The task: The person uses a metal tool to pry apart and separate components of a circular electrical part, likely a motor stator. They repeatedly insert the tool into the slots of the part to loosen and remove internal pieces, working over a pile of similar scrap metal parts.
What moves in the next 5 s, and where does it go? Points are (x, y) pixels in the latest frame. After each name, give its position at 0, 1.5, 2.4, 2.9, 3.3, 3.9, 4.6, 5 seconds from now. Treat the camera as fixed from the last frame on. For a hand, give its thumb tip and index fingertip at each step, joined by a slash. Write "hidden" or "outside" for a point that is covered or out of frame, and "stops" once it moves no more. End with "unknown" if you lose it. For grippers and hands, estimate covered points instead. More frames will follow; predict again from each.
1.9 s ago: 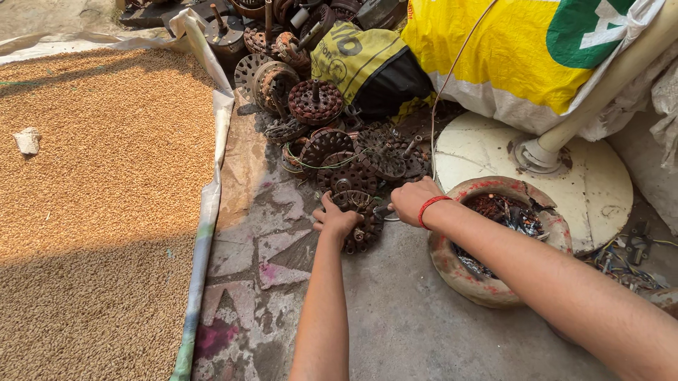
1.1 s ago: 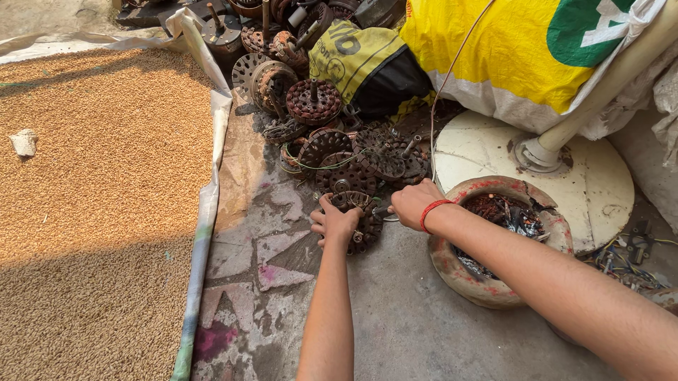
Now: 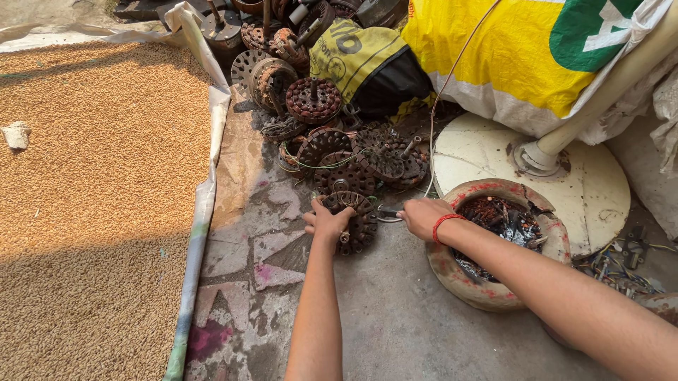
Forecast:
flat metal chisel tool: (392, 214) (373, 219) (381, 217) (381, 217) (381, 211) (373, 222) (392, 199) (395, 201)
right hand: (398, 214)/(413, 219) (379, 227)/(382, 235) (387, 225)/(378, 233) (388, 225)/(380, 234) (387, 223)/(384, 227) (384, 225)/(389, 234) (386, 218)/(386, 235) (389, 218)/(390, 233)

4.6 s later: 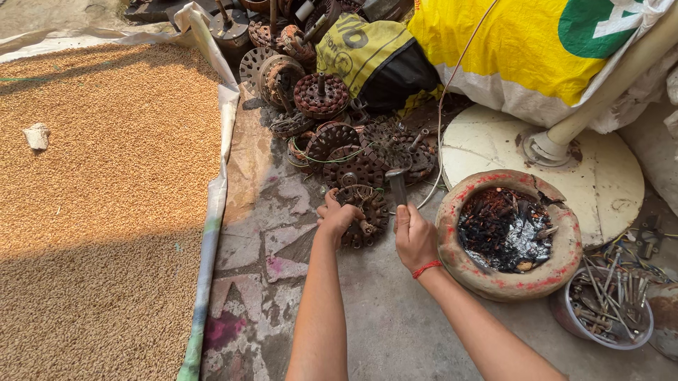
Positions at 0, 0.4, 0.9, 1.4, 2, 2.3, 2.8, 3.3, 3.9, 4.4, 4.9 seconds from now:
flat metal chisel tool: (399, 192) (403, 194) (379, 213) (393, 185) (385, 203) (398, 192) (394, 163) (391, 169) (387, 165) (387, 152) (380, 175)
left hand: (361, 219)/(331, 190) (360, 217)/(331, 189) (362, 217)/(331, 189) (362, 217)/(329, 191) (362, 217)/(329, 192) (362, 216)/(331, 192) (364, 202)/(325, 192) (367, 200)/(324, 195) (364, 210)/(330, 185) (371, 219)/(335, 187) (366, 211)/(338, 183)
right hand: (394, 210)/(394, 228) (396, 211)/(398, 226) (385, 220)/(395, 234) (400, 198)/(404, 218) (392, 216)/(396, 226) (403, 207)/(403, 224) (402, 174)/(403, 192) (400, 177)/(401, 199) (396, 170)/(403, 195) (400, 155)/(427, 153) (387, 178)/(408, 177)

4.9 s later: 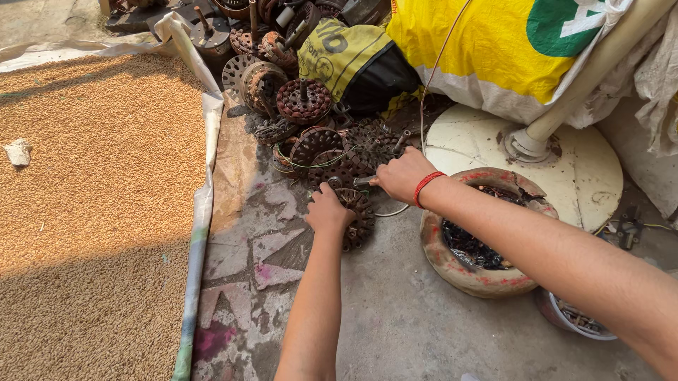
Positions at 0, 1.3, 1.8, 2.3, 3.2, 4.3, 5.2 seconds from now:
round slotted motor stator: (345, 219) (341, 222) (328, 223) (326, 223) (333, 223) (337, 224) (341, 223)
flat metal chisel tool: (367, 181) (388, 225) (387, 230) hidden hidden hidden hidden
left hand: (355, 217)/(326, 191) (353, 230)/(346, 233) (312, 220)/(312, 213) (318, 218)/(311, 207) (326, 211)/(326, 208) (329, 212)/(328, 206) (343, 230)/(342, 227)
right hand: (373, 184)/(393, 182) (392, 221)/(407, 220) (383, 221)/(388, 210) (340, 229)/(336, 212) (345, 223)/(350, 220) (345, 227)/(358, 216) (356, 234)/(366, 234)

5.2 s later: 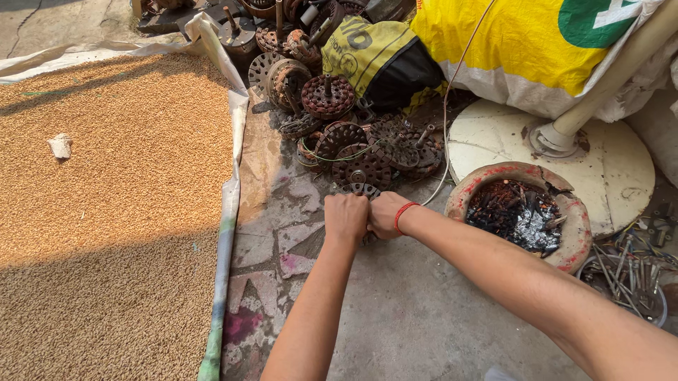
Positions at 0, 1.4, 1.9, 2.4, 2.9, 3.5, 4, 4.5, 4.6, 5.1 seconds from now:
left hand: (360, 220)/(359, 217) (366, 212)/(370, 210) (374, 205)/(378, 206) (364, 207)/(366, 204) (359, 206)/(362, 203) (368, 207)/(370, 207) (367, 206)/(367, 204) (370, 218)/(364, 210) (364, 215)/(361, 212) (358, 229)/(350, 222)
right hand: (373, 225)/(382, 225) (384, 222)/(389, 221) (392, 214)/(399, 213) (377, 221)/(387, 218) (386, 207)/(387, 208) (381, 225)/(388, 227) (377, 228)/(381, 230) (384, 224)/(396, 216) (383, 226)/(392, 216) (373, 203)/(374, 196)

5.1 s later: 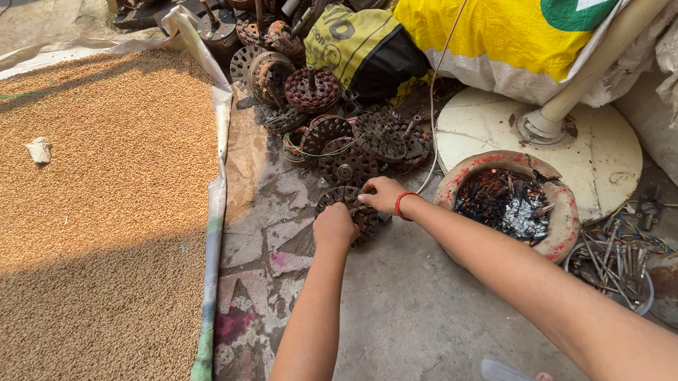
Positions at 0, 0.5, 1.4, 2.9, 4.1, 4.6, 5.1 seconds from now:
round slotted motor stator: (349, 215) (338, 215) (354, 210) (352, 206) (348, 202) stops
flat metal chisel tool: hidden hidden hidden (383, 213) (380, 177) (375, 185) (366, 189)
left hand: (349, 225)/(342, 218) (342, 236)/(339, 236) (360, 197)/(343, 193) (367, 189)/(339, 192) (354, 175)/(317, 177) (356, 169)/(308, 181) (356, 165)/(316, 178)
right hand: (363, 198)/(365, 191) (351, 205)/(347, 192) (373, 221)/(381, 217) (386, 211)/(385, 200) (390, 177)/(392, 171) (381, 191)/(379, 182) (372, 192)/(371, 184)

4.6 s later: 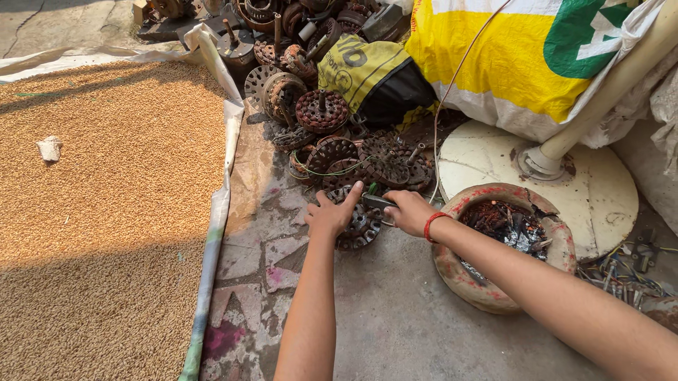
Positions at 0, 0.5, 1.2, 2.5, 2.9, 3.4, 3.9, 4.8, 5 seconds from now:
flat metal chisel tool: (380, 203) (371, 206) (379, 206) (377, 185) (374, 182) (377, 176) (373, 207) (374, 211) (377, 203)
right hand: (385, 210)/(384, 201) (377, 210)/(377, 202) (385, 203)/(387, 198) (385, 186)/(386, 198) (383, 184)/(385, 199) (383, 186)/(384, 201) (380, 203)/(387, 220) (381, 210)/(389, 227) (386, 196)/(391, 216)

